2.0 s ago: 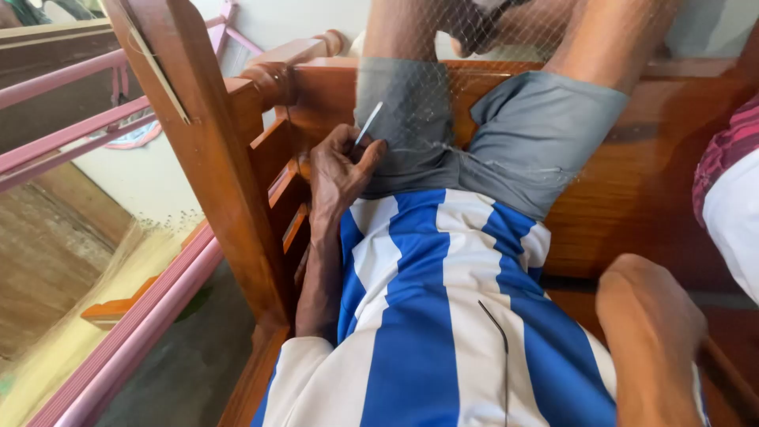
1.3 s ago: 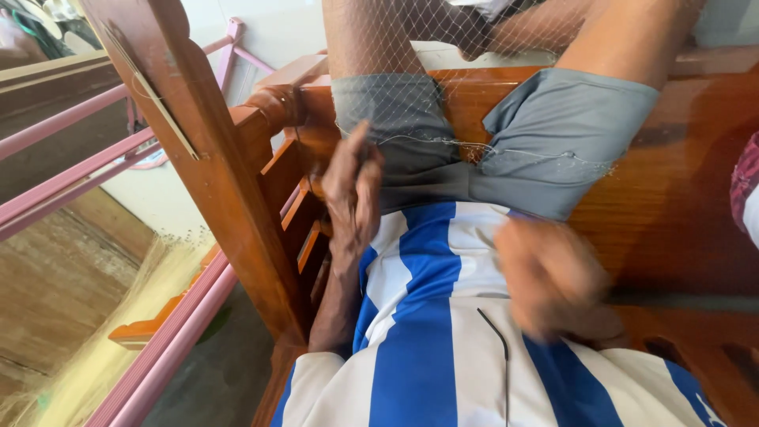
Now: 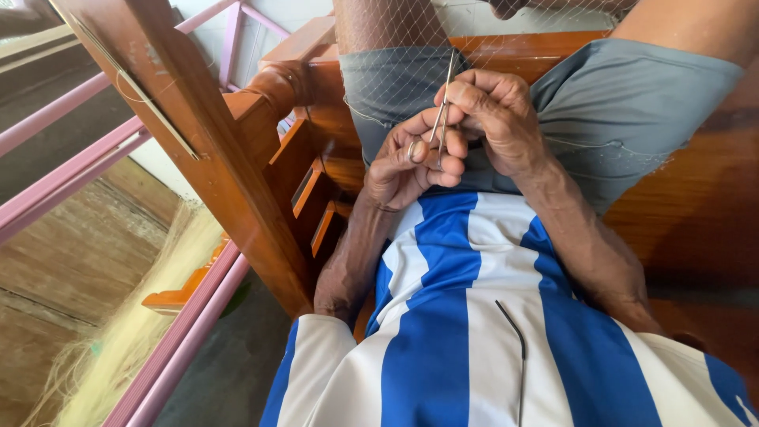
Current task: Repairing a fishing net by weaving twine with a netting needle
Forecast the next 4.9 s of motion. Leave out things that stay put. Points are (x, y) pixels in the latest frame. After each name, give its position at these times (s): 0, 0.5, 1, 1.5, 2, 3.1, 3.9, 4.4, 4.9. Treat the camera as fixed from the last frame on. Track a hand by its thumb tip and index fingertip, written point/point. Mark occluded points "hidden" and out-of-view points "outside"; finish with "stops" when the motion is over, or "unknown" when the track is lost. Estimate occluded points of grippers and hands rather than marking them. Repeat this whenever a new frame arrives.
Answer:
small metal scissors: (442, 109) (441, 106) (443, 105) (420, 136) (430, 122) (457, 108) (399, 135) (425, 162) (435, 160)
fine mesh fishing net: (421, 65) (416, 54) (426, 56) (431, 55) (437, 54) (434, 83) (436, 79) (442, 74) (437, 80)
left hand: (423, 153)/(457, 114) (431, 144)/(457, 103) (433, 144)/(459, 102) (405, 186)/(438, 127) (435, 168)/(439, 115) (431, 149)/(454, 109) (413, 176)/(410, 137) (424, 208)/(434, 161) (435, 202)/(445, 158)
right hand: (449, 90)/(439, 103) (448, 80)/(440, 98) (453, 78)/(444, 91) (480, 64)/(480, 28) (476, 57)/(462, 59) (487, 77)/(473, 95) (483, 81)/(482, 61) (477, 93)/(481, 57) (488, 73)/(484, 84)

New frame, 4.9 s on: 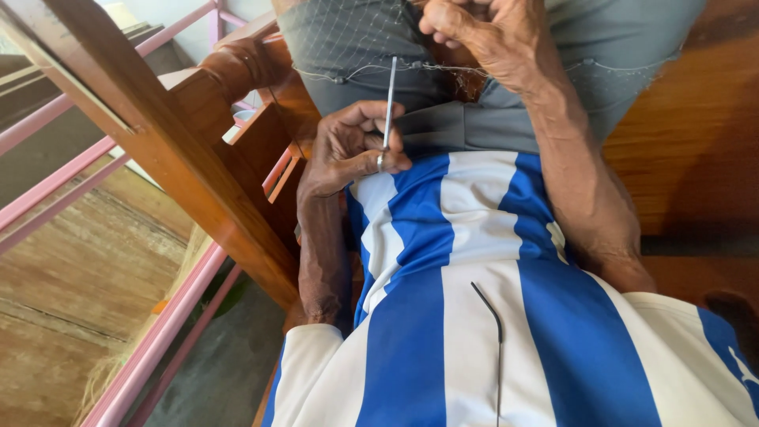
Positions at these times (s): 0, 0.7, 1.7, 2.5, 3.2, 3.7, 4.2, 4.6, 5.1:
small metal scissors: (389, 115) (385, 79) (409, 66) (411, 72) (406, 74) (408, 62) (409, 60) (394, 66) (407, 62)
fine mesh fishing net: (385, 33) (370, 42) (388, 35) (388, 36) (383, 35) (383, 36) (384, 33) (386, 21) (382, 24)
left hand: (394, 161)/(401, 112) (385, 130)/(395, 83) (410, 112)/(426, 67) (406, 123)/(422, 70) (405, 122)/(416, 70) (410, 106)/(428, 78) (400, 106)/(425, 82) (391, 116)/(403, 62) (407, 114)/(423, 63)
right hand: (429, 9)/(429, 24) (423, 17)/(421, 33) (435, 18)/(434, 30) (436, 15)/(440, 21) (430, 2)/(431, 25) (434, 8)/(437, 28) (435, 9)/(434, 30) outside (444, 4)/(436, 23)

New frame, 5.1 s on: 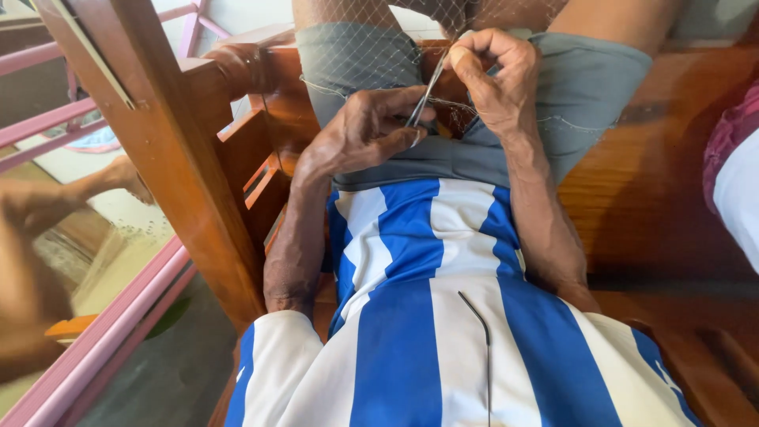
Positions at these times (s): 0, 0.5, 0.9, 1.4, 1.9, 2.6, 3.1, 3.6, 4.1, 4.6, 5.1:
small metal scissors: (428, 90) (421, 89) (420, 91) (356, 76) (306, 60) (290, 88) (309, 87) (313, 82) (307, 88) (294, 94) (423, 144)
fine mesh fishing net: (403, 57) (402, 57) (431, 51) (419, 47) (376, 59) (389, 87) (386, 89) (391, 97) (394, 104) (393, 99) (408, 102)
left hand: (422, 135)/(441, 94) (409, 127)/(438, 85) (394, 119)/(436, 98) (361, 110)/(367, 72) (330, 85)/(324, 67) (325, 107)/(307, 92) (337, 111)/(323, 92) (339, 108)/(330, 89) (333, 106)/(317, 88) (318, 106)/(295, 90) (416, 186)/(426, 157)
right hand: (459, 51)/(450, 65) (452, 57)/(448, 63) (455, 57)/(450, 67) (430, 57)/(429, 47) (374, 154)/(372, 153) (422, 118)/(425, 94) (406, 121)/(418, 57) (421, 123)/(417, 100) (429, 116)/(431, 119) (443, 113)/(444, 120) (449, 109)/(448, 114)

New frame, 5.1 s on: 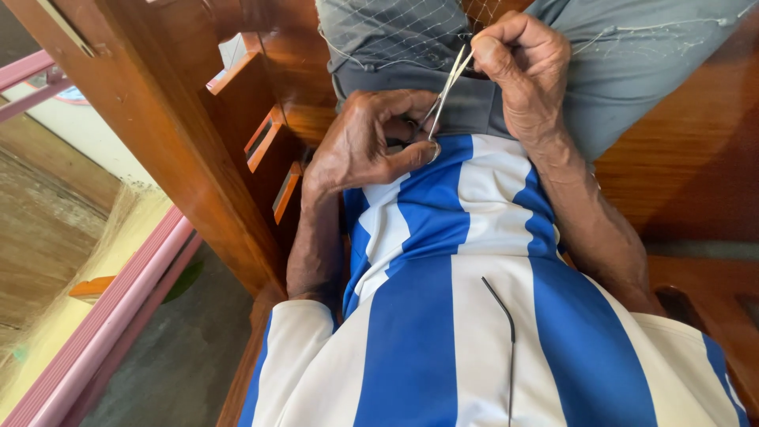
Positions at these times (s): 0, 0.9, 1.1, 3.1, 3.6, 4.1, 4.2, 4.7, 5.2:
small metal scissors: (446, 90) (445, 86) (445, 87) (380, 36) (422, 75) (449, 87) (450, 87) (452, 83) (413, 44)
fine mesh fishing net: (427, 33) (427, 34) (427, 36) (437, 49) (426, 33) (433, 40) (434, 39) (435, 39) (442, 33)
left hand: (437, 144)/(450, 106) (431, 133)/(455, 91) (431, 130)/(457, 94) (371, 31)/(354, 4) (422, 138)/(431, 90) (445, 143)/(454, 98) (444, 140)/(456, 95) (440, 127)/(456, 101) (406, 71)/(416, 35)
right hand: (480, 42)/(478, 49) (470, 58)/(475, 65) (469, 54)/(475, 64) (470, 29)/(511, 57) (485, 43)/(485, 45) (483, 48)/(485, 51) (482, 48)/(482, 52) (478, 50)/(486, 53) (469, 25)/(470, 4)

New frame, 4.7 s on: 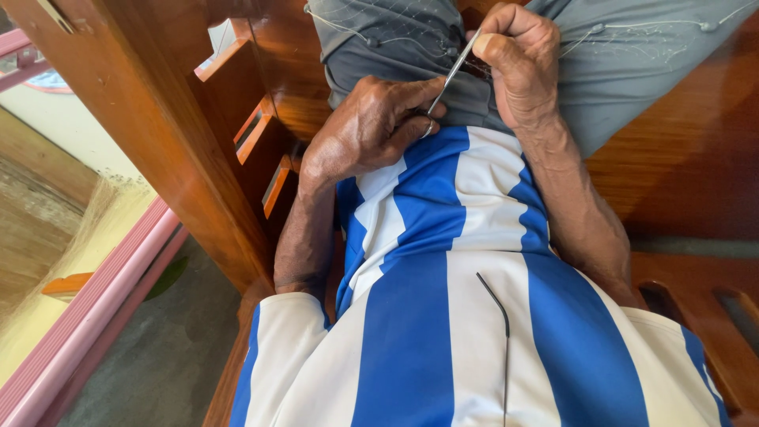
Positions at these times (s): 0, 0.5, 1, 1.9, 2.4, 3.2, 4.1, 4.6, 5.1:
small metal scissors: (452, 74) (415, 32) (415, 25) (441, 5) (443, 4) (432, 18) (465, 71) (469, 69) (469, 63)
fine mesh fishing net: (433, 30) (441, 23) (429, 25) (450, 11) (447, 16) (448, 23) (440, 33) (440, 29) (442, 27)
left hand: (439, 119)/(455, 93) (406, 60)/(418, 22) (393, 58)/(412, 20) (427, 47)/(436, 12) (431, 49)/(438, 15) (424, 50)/(432, 17) (459, 127)/(466, 81) (456, 114)/(471, 71) (461, 104)/(476, 59)
right hand: (476, 43)/(484, 46) (469, 16)/outside (442, 1)/(445, 15) outside/(483, 9) outside/(502, 15) outside/(468, 17) (493, 16)/(496, 55) (501, 16)/(506, 44) (498, 12)/(502, 51)

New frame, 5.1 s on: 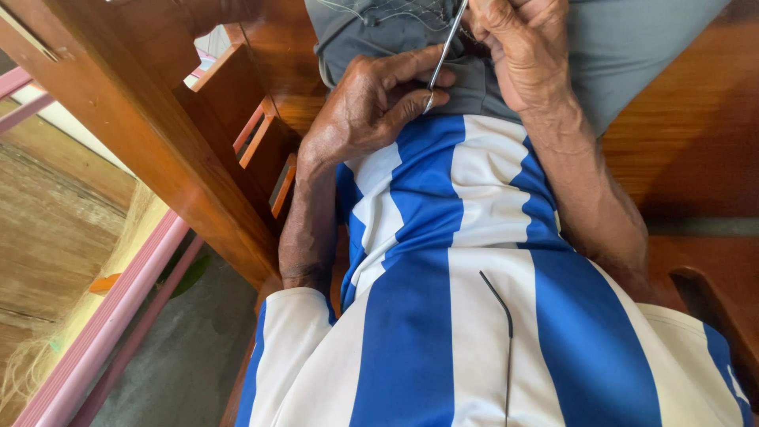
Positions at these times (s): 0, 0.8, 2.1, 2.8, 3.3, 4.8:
small metal scissors: (446, 52) (368, 75) (436, 83) (436, 79) (383, 111) (290, 54)
fine mesh fishing net: (421, 14) (397, 31) (417, 39) (420, 35) (408, 41) (357, 60)
left hand: (441, 96)/(454, 47) (364, 135)/(381, 93) (432, 139)/(421, 86) (420, 136)/(419, 87) (392, 121)/(377, 105) (312, 97)/(298, 51)
right hand: outside/(489, 33) (426, 28)/(432, 45) (460, 45)/(445, 41) (462, 46)/(454, 50) (449, 40)/(441, 48) (424, 69)/(432, 84)

